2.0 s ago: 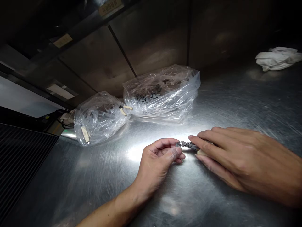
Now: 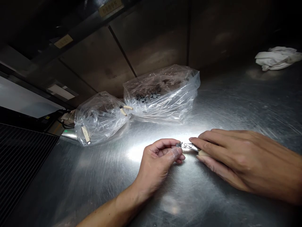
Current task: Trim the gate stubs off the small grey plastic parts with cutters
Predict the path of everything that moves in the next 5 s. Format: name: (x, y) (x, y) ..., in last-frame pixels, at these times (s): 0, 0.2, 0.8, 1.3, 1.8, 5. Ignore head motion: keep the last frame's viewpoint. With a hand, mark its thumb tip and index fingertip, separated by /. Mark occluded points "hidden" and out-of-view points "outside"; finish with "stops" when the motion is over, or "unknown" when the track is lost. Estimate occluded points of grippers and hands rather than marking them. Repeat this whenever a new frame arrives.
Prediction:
cutters with cream handles: (197, 149) (197, 150) (198, 150) (203, 137) (202, 140) hidden
left hand: (187, 148)/(182, 145) (187, 148)/(182, 145) (188, 147)/(182, 145) (182, 141)/(177, 142) (179, 139)/(176, 145) unknown
right hand: (202, 153)/(195, 149) (202, 154)/(195, 150) (204, 153)/(197, 152) (205, 141)/(195, 133) (204, 143)/(194, 134) unknown

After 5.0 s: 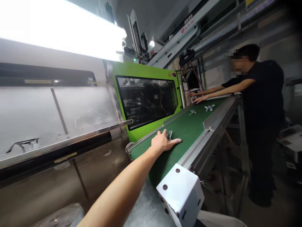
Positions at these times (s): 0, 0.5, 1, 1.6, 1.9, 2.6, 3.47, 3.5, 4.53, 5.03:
grey plastic sprue with parts: (170, 134) (166, 132) (103, 202) outside outside outside outside outside outside outside
left hand: (179, 139)/(164, 130) (170, 136)/(165, 136) (104, 207)/(95, 224) outside outside outside outside outside outside outside

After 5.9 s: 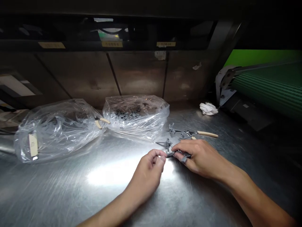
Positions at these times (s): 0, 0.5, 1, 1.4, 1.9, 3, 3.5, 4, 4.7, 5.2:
grey plastic sprue with parts: (181, 158) (180, 168) (178, 167) (163, 190) stops
grey plastic sprue with parts: (166, 145) (169, 164) (169, 165) (162, 160) (160, 161) (160, 161) (160, 161) (160, 161) (158, 153) (157, 147)
left hand: (169, 157)/(168, 158) (172, 161)/(167, 172) (172, 155)/(164, 171) (154, 148)/(152, 153) (147, 147)/(147, 146) unknown
right hand: (178, 153)/(171, 154) (171, 163)/(170, 167) (172, 168)/(173, 170) (171, 174)/(167, 151) (166, 123)/(172, 124) unknown

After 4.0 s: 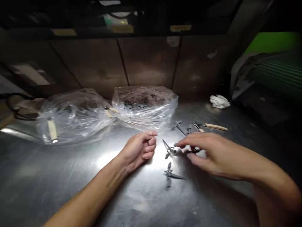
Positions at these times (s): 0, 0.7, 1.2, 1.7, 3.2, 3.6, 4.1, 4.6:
grey plastic sprue with parts: (169, 150) (168, 142) (167, 135) (168, 138) (169, 135) (176, 147) stops
grey plastic sprue with parts: (178, 127) (178, 127) (178, 127) (178, 127) (178, 127) (178, 127) (181, 125) (167, 136)
left hand: (158, 136)/(158, 135) (170, 147)/(167, 145) (170, 142)/(167, 149) (172, 144)/(164, 147) (172, 140)/(165, 147) (158, 136)/(155, 133) (167, 143)/(165, 142) (170, 145)/(161, 144)

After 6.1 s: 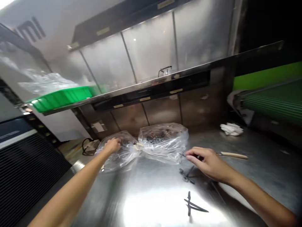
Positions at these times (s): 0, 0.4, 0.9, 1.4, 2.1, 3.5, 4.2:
cutters with cream handles: (224, 154) (224, 154) (228, 158) (231, 160) (212, 146) (210, 175) (206, 188)
grey plastic sprue with parts: (184, 155) (183, 165) (192, 154) (195, 154) stops
grey plastic sprue with parts: hidden hidden (176, 168) (176, 175) (176, 176) (185, 183) (180, 171)
left hand: (129, 138)/(127, 138) (135, 143)/(134, 136) (182, 178)/(179, 181) (175, 175)/(174, 186) (176, 175)/(175, 185) (179, 185)/(185, 185) (176, 173)/(178, 173)
right hand: (188, 155)/(186, 158) (187, 163)/(187, 168) (194, 157)/(194, 157) (225, 166)/(230, 154) (211, 152)/(208, 149) (198, 187)/(198, 185) (203, 193)/(196, 191)

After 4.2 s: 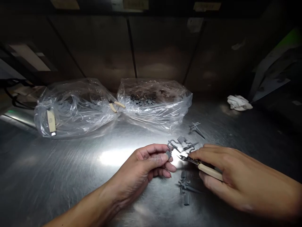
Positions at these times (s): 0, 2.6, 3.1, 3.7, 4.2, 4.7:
cutters with cream handles: (201, 166) (205, 152) (205, 152) (205, 153) (193, 160) (191, 160)
grey plastic sprue with parts: (174, 146) (181, 165) (175, 156) (168, 146) (165, 142) (171, 145)
left hand: (175, 155)/(173, 152) (184, 163)/(171, 173) (182, 154)/(177, 175) (173, 155)/(169, 150) (161, 152)/(163, 148) (165, 152)/(168, 148)
right hand: (201, 175)/(189, 170) (188, 169)/(186, 163) unknown

